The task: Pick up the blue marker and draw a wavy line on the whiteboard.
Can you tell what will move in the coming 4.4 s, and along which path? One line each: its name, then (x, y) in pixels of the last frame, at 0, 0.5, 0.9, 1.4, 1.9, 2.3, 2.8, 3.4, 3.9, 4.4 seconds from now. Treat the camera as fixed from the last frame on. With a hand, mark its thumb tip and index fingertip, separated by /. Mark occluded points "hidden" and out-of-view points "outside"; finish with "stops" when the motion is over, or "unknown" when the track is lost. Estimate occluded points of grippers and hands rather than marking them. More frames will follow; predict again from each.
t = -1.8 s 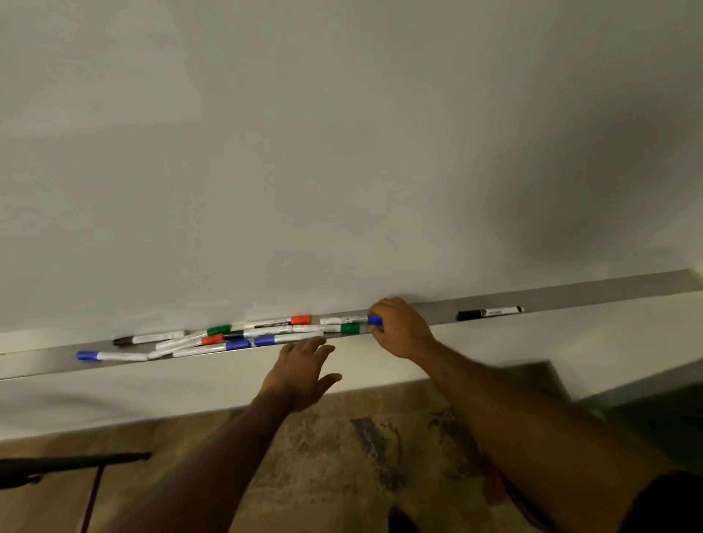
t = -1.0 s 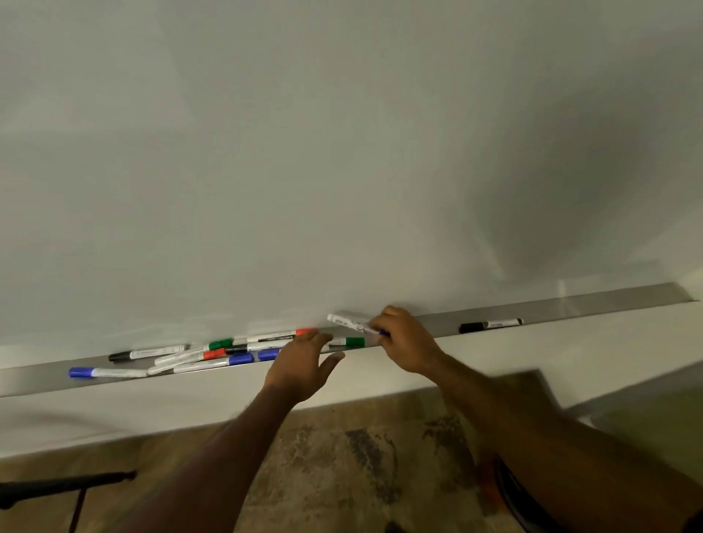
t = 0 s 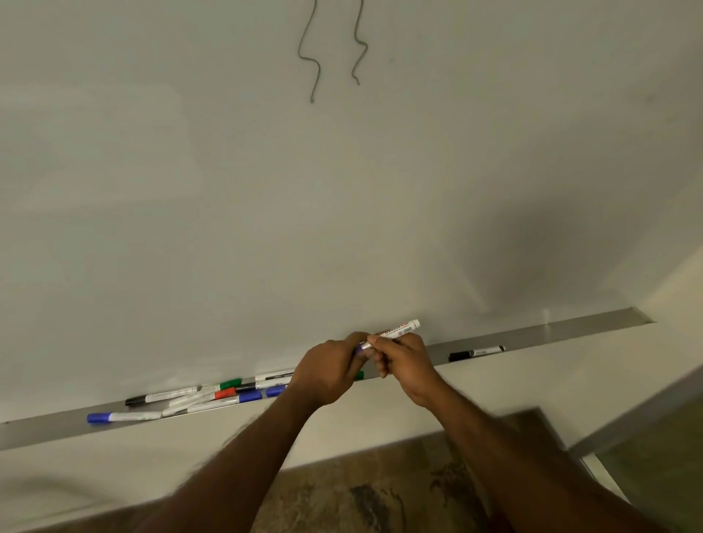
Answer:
blue whiteboard marker: (390, 335) (425, 333) (450, 321) (456, 275) (450, 83) outside outside (479, 28) outside (496, 92)
left hand: (369, 346)/(369, 334) (373, 369)/(375, 340) (388, 368)/(390, 361) (397, 333)/(396, 320) (294, 74)/(283, 11) (259, 4)/outside outside (245, 45)/outside (251, 47)/outside (254, 71)/outside
right hand: (371, 337)/(368, 349) (411, 334)/(406, 335) (435, 324)/(432, 325) (435, 276)/(435, 267) (424, 76)/(423, 62) outside outside (466, 13)/outside outside (486, 87)/(487, 58)

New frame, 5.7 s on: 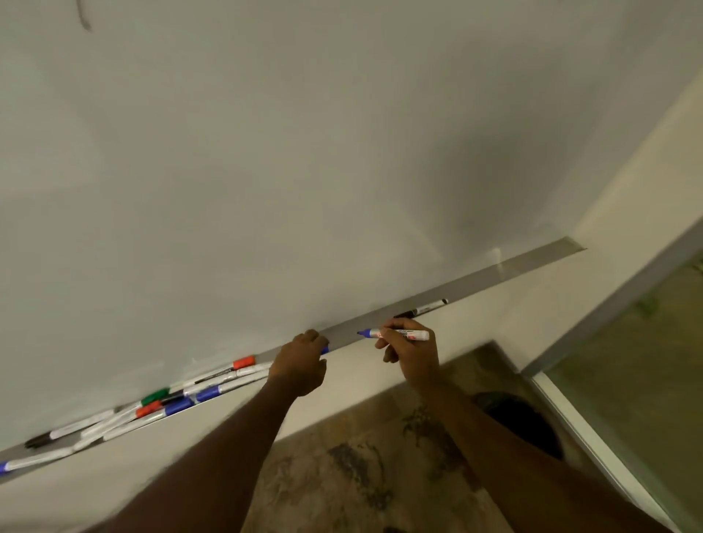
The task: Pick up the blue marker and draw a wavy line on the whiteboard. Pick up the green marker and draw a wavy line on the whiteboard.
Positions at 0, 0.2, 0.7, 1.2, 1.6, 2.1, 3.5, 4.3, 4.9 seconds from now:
blue whiteboard marker: (394, 334) (400, 349) (401, 347) (392, 332) (393, 339) (410, 328) (535, 414) hidden hidden
blue marker cap: (325, 349) (326, 347) (327, 340) (342, 333) (346, 346) (368, 331) (519, 402) hidden hidden
left hand: (326, 359)/(328, 341) (327, 356)/(333, 332) (325, 339)/(330, 332) (334, 327)/(336, 326) (353, 354)/(343, 325) (373, 336)/(374, 324) (466, 379)/(459, 358) (401, 382)/(394, 362) (273, 395)/(266, 375)
right hand: (385, 331)/(379, 331) (390, 343)/(385, 346) (391, 342)/(386, 343) (382, 326)/(376, 327) (381, 335)/(375, 334) (404, 323)/(393, 327) (559, 427)/(554, 430) (494, 418)/(507, 429) (346, 380)/(350, 374)

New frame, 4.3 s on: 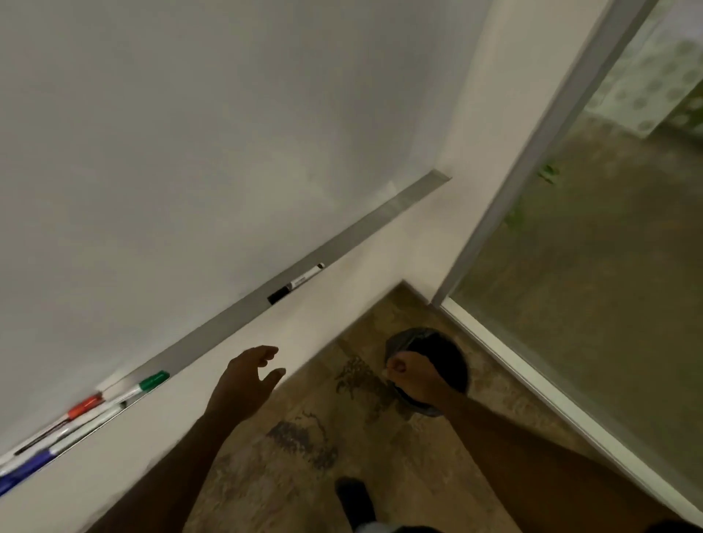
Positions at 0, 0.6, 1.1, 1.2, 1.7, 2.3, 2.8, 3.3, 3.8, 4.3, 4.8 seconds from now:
green whiteboard marker: (127, 396) (127, 396) (120, 398) (123, 397) (132, 392) (84, 382) (77, 395) (67, 403) (111, 379) (169, 336) (185, 327)
green marker cap: (154, 380) (154, 380) hidden hidden hidden (26, 460) hidden hidden hidden (87, 402) (117, 391)
left hand: (282, 369)/(275, 349) (121, 437)/(110, 415) (53, 453)/(43, 431) (44, 456)/(36, 432) (29, 474)/(21, 449) outside/(21, 432) outside/(31, 450) outside/(15, 456) (52, 452)/(12, 404) (119, 392)/(107, 363) (137, 383)/(139, 368)
right hand: (385, 372)/(397, 380) (212, 389)/(221, 379) (121, 398)/(121, 394) (125, 397)/(123, 394) (134, 388)/(132, 387) (34, 426)/(39, 423) (1, 439)/(10, 456) outside (64, 397)/(61, 417) (135, 342)/(131, 357) (156, 330)/(151, 345)

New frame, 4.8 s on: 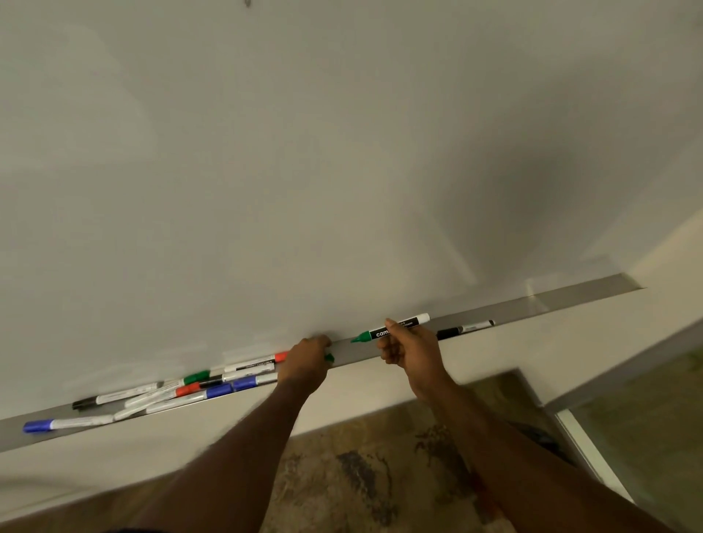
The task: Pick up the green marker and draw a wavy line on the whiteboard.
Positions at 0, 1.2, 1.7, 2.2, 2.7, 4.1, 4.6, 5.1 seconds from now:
green whiteboard marker: (390, 329) outside outside (225, 74) outside (394, 319) (406, 355) (415, 357)
green marker cap: (328, 357) (324, 368) (324, 368) (324, 368) (324, 368) (324, 368) (332, 363) (344, 354)
left hand: (329, 357)/(331, 346) outside unknown
right hand: (387, 323)/(381, 333) outside outside (196, 46)/(200, 24) outside (380, 317)/(382, 314) (408, 352)/(399, 346) (413, 358)/(408, 350)

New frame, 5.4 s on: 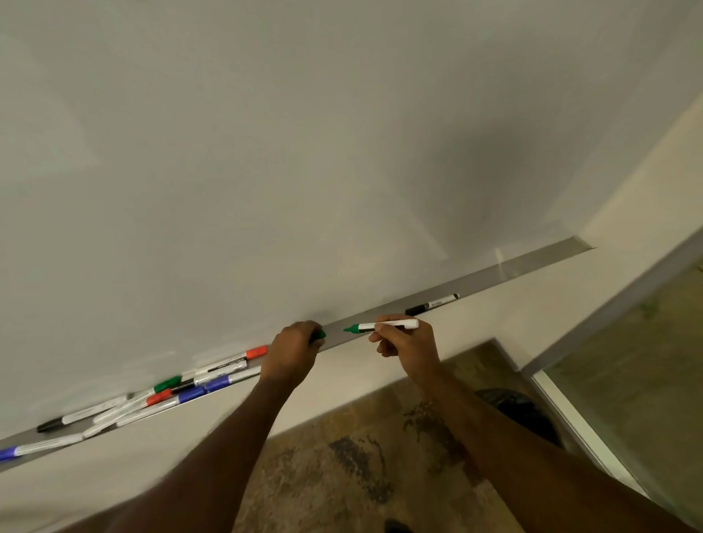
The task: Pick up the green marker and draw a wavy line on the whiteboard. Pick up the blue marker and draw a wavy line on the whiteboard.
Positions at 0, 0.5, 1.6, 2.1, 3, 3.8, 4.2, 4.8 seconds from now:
green whiteboard marker: (382, 326) (385, 321) (450, 312) (545, 390) hidden hidden hidden hidden
green marker cap: (317, 335) (333, 333) (421, 314) (517, 387) hidden hidden hidden hidden
left hand: (322, 336)/(322, 331) (337, 335)/(339, 323) (418, 320)/(422, 310) (471, 368)/(469, 356) (452, 391)/(454, 379) (262, 430)/(262, 411) (188, 455)/(190, 435) (156, 455)/(159, 430)
right hand: (380, 324)/(375, 323) (383, 318)/(376, 319) (454, 306)/(443, 312) (536, 384)/(531, 392) (531, 423)/(532, 435) (331, 410)/(330, 385) (245, 395)/(240, 372) (238, 387)/(241, 367)

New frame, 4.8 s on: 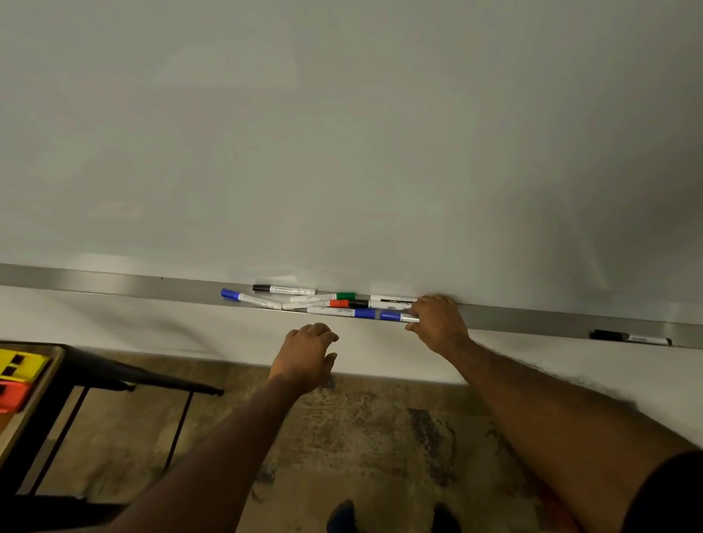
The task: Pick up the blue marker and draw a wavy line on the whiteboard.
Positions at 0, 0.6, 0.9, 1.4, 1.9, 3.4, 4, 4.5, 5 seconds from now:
blue whiteboard marker: (409, 318) (387, 307) (390, 285) (420, 264) (468, 226) (547, 165) (548, 141) outside outside
blue marker cap: (390, 315) (366, 297) (369, 276) (386, 249) (388, 211) (399, 313) (410, 320) (410, 320) hidden
left hand: (336, 349)/(339, 330) (366, 313)/(361, 281) (364, 271)/(370, 271) (398, 241)/(401, 248) (391, 208)/(396, 203) (403, 317)/(405, 311) (419, 291)/(419, 274) outside unknown
right hand: (404, 326)/(408, 309) (382, 311)/(378, 296) (381, 288)/(379, 274) (397, 256)/(399, 246) (456, 214)/(442, 189) (530, 163)/(558, 140) (534, 144)/(533, 132) outside unknown

